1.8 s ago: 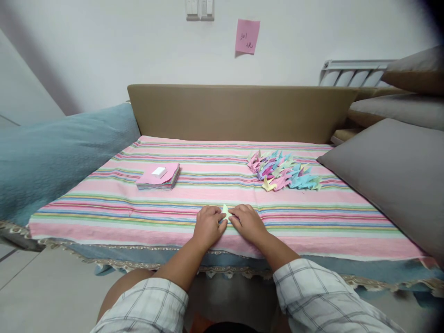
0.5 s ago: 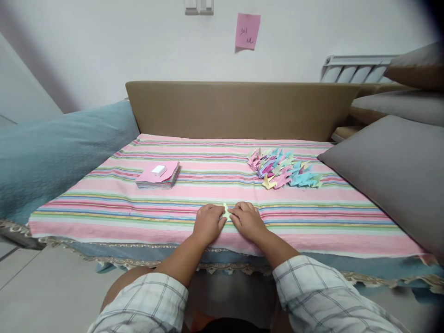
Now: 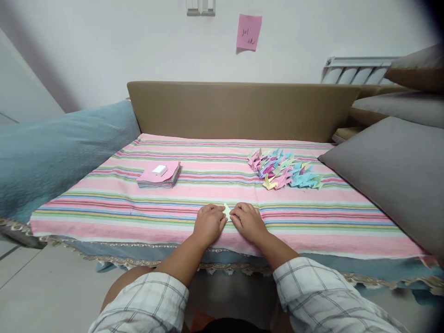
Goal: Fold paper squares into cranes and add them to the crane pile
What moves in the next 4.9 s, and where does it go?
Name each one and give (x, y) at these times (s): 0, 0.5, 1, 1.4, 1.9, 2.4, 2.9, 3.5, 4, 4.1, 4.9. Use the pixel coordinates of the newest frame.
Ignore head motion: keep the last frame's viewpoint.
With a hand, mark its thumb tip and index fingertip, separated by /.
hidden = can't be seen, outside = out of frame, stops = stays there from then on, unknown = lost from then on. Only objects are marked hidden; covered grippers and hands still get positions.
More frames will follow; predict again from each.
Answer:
left hand: (226, 219)/(227, 220) (225, 219)/(224, 210) (229, 213)/(219, 203) (229, 213)/(221, 204) (230, 215)/(224, 207) (231, 214)/(223, 209) (230, 216)/(230, 211) (232, 215)/(228, 210) (231, 213)/(226, 212) (228, 210)/(227, 211) (229, 212)/(224, 208)
right hand: (231, 217)/(230, 216) (232, 216)/(229, 209) (232, 211)/(233, 204) (233, 210)/(233, 208) (233, 210)/(234, 208) (228, 213)/(228, 213) stops

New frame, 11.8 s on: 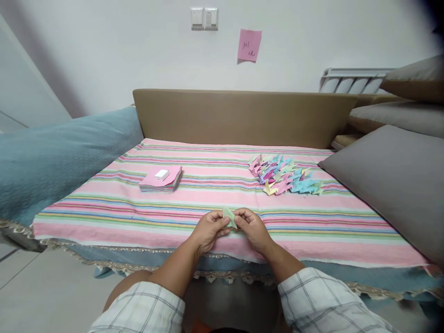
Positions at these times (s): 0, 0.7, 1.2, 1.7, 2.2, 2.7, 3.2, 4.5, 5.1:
left hand: (232, 218)/(229, 219) (234, 223)/(230, 220) (234, 220)/(231, 218) (231, 217)/(225, 220) (226, 211)/(225, 216) (225, 209)/(223, 216) (227, 210)/(223, 220) (235, 219)/(231, 219) (230, 219)/(229, 218)
right hand: (234, 218)/(233, 217) (233, 219)/(233, 220) (236, 214)/(236, 217) (226, 226)/(233, 231) (227, 228)/(227, 227) (225, 227)/(229, 227) (225, 228)/(225, 225) (235, 216)/(234, 213) (232, 218)/(234, 217)

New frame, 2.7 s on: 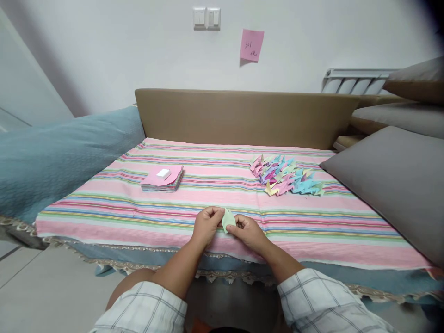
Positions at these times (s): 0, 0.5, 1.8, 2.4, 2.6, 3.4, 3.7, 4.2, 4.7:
light green origami paper crane: (228, 219) (230, 221) (236, 214) (237, 213) (239, 213) (239, 215) (237, 217) stops
left hand: (226, 209)/(224, 216) (229, 210)/(225, 220) (236, 219)/(232, 219) (231, 219)/(231, 218) (233, 219)/(231, 218) (233, 222)/(232, 221) (235, 226)/(231, 224) (233, 226)/(230, 228) (232, 223)/(229, 227)
right hand: (226, 227)/(230, 227) (226, 228)/(226, 225) (236, 216)/(235, 213) (233, 218)/(235, 217) (235, 218)/(235, 216) (236, 222)/(236, 221) (235, 225)/(234, 223) stops

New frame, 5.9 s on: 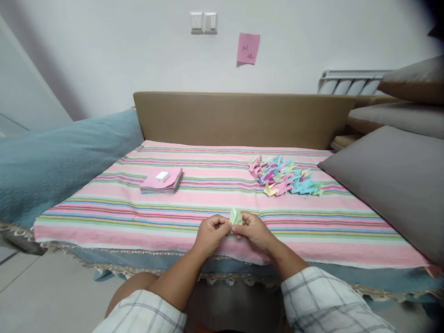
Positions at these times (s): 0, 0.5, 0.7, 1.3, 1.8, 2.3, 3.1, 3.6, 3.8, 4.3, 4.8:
light green origami paper crane: (236, 218) (233, 222) (234, 222) (231, 223) (231, 222) (229, 223) (230, 225) (230, 228) stops
left hand: (232, 223)/(229, 228) (234, 224)/(228, 226) (233, 223)/(228, 227) (230, 218)/(225, 222) (229, 216)/(224, 222) (231, 219)/(219, 214) (233, 222)/(236, 225) (234, 226)/(232, 230) (235, 227)/(232, 232) (238, 233)/(234, 235) (237, 230)/(235, 230)
right hand: (231, 229)/(234, 225) (230, 234)/(234, 229) (230, 234)/(235, 229) (229, 234)/(231, 230) (226, 232)/(230, 228) (225, 233)/(231, 229) (236, 220)/(235, 218) (234, 223)/(233, 210) (237, 226)/(229, 213) (240, 230)/(239, 230) (237, 227)/(234, 228)

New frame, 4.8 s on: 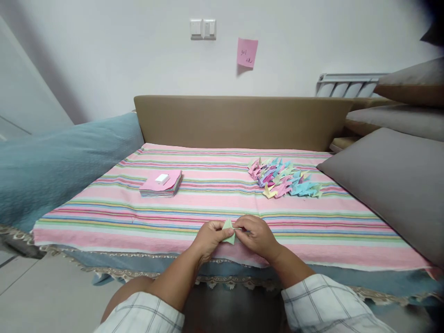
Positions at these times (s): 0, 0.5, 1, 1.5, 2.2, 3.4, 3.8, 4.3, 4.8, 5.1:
light green origami paper crane: (229, 232) (227, 228) (225, 222) (223, 223) (231, 218) (230, 219) (229, 220) (230, 222) (233, 219) (233, 218)
left hand: (236, 232)/(234, 232) (233, 227)/(230, 227) (231, 224)/(229, 223) (231, 222)/(228, 223) (231, 222)/(222, 215) (231, 223)/(227, 220) (226, 218)/(228, 224) (228, 223)/(229, 226) stops
right hand: (236, 229)/(234, 231) (236, 229)/(235, 228) (227, 230)/(230, 230) (225, 232)/(232, 236) (233, 224)/(233, 221) (228, 228)/(232, 220) (236, 224)/(231, 222) (234, 221)/(233, 226) (239, 216)/(237, 223) (237, 216)/(236, 222)

